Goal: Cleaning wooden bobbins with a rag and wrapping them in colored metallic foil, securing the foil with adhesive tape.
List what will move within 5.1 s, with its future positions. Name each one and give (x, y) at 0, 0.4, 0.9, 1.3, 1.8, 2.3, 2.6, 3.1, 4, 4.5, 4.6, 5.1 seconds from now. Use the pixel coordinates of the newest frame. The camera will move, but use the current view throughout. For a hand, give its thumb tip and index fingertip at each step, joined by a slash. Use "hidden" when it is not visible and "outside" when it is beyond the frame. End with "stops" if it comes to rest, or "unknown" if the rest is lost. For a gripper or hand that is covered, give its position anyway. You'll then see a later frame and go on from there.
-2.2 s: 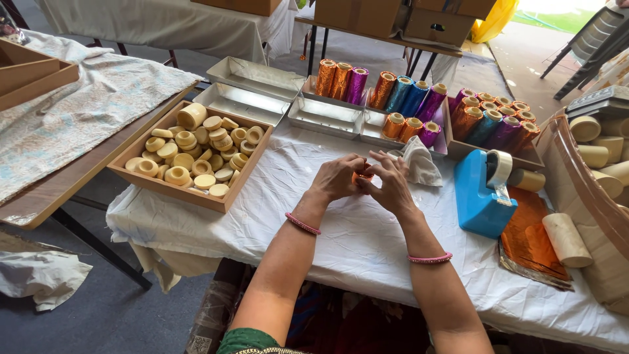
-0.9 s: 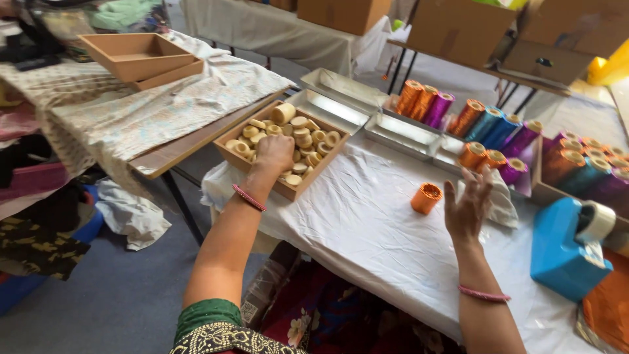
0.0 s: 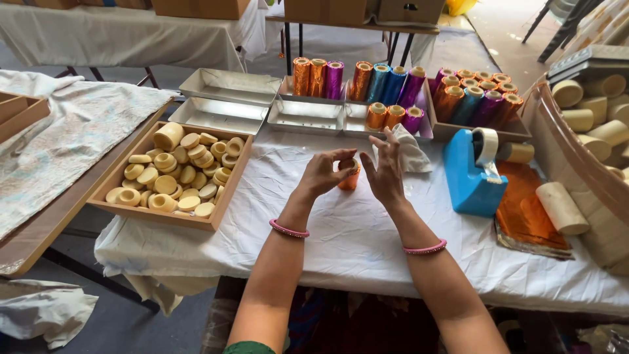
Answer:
short orange foil-wrapped bobbin: (349, 178) (349, 178) (350, 177) (350, 177) (348, 174) (345, 170) (352, 128) (340, 110) (350, 104) stops
wooden ring cap: (346, 163) hidden hidden hidden hidden (345, 167) (354, 125) (353, 115) (351, 96) stops
bare wooden bobbin: hidden hidden hidden hidden hidden hidden hidden hidden hidden outside outside (473, 103)
left hand: (353, 168)/(354, 148) (353, 170)/(357, 161) (354, 171)/(359, 164) (364, 189)/(362, 155) (362, 190)/(363, 144) (362, 184)/(348, 131) (351, 170)/(328, 127) (352, 170)/(340, 140) (323, 167)/(310, 143) (328, 162)/(316, 138) (332, 162)/(320, 138) (364, 163)/(354, 137)
right hand: (361, 154)/(372, 136) (363, 153)/(357, 152) (366, 150)/(357, 152) (377, 143)/(369, 140) (379, 143)/(372, 140) (351, 182)/(359, 144) (365, 139)/(369, 110) (367, 113)/(359, 91) (523, 85)/(537, 84) (623, 142)/outside outside (514, 86)/(518, 78)

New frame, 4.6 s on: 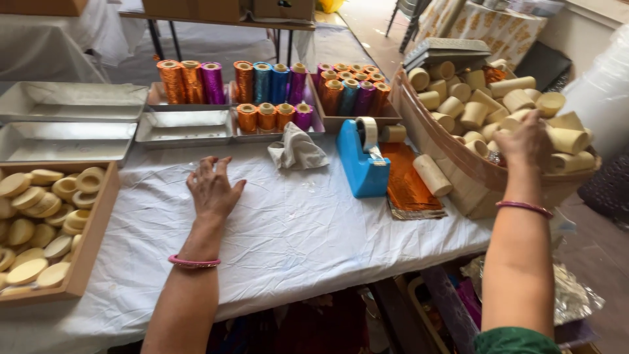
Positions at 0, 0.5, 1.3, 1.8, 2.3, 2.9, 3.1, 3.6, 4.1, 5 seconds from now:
bare wooden bobbin: (515, 121) (370, 109) (231, 173) (246, 177) (246, 174) (237, 170) (250, 163) (232, 159) (230, 162) (217, 176)
off-white rag: (297, 149) (297, 149) (250, 159) (218, 157) (230, 150) (233, 147) (253, 144) (233, 157) (225, 164) (211, 182)
left hand: (246, 183)/(228, 159) (279, 180)/(264, 154) (206, 150)/(215, 150) (224, 155)/(238, 143) (236, 155)/(249, 152) (218, 152)/(238, 151) (264, 176)/(248, 150) (240, 167)/(229, 145) (235, 166)/(228, 145) (225, 183)/(213, 160)
right hand: (498, 132)/(524, 118) (401, 91)/(404, 83) (274, 164)/(272, 154) (248, 174)/(241, 153) (254, 161)/(254, 152) (246, 168)/(243, 155) (270, 150)/(264, 139) (252, 169)/(245, 163) (247, 175)/(239, 171) (238, 195)/(225, 189)

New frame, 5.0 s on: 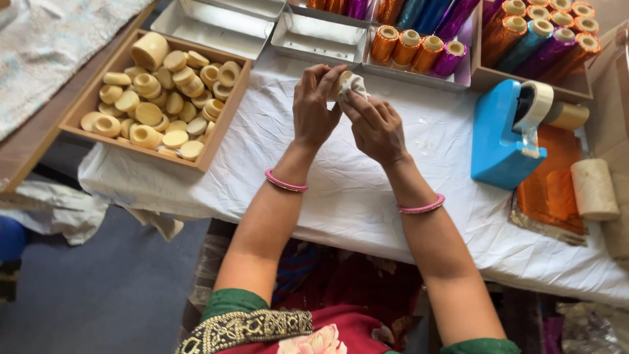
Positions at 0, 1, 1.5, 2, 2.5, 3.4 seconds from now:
bare wooden bobbin: (339, 85) (353, 111) (351, 98) (342, 79) (336, 79) (358, 104)
off-white rag: (354, 88) (364, 97) (354, 96) (343, 100) (339, 102) (387, 70)
left hand: (343, 96)/(342, 65) (345, 92)/(354, 78) (330, 73)/(353, 70) (322, 69)/(341, 63) (317, 69)/(338, 63) (356, 77)/(367, 69)
right hand: (353, 113)/(344, 101) (368, 120)/(351, 107) (360, 115)/(355, 96) (349, 119)/(335, 107) (338, 127)/(324, 116) (374, 98)/(375, 73)

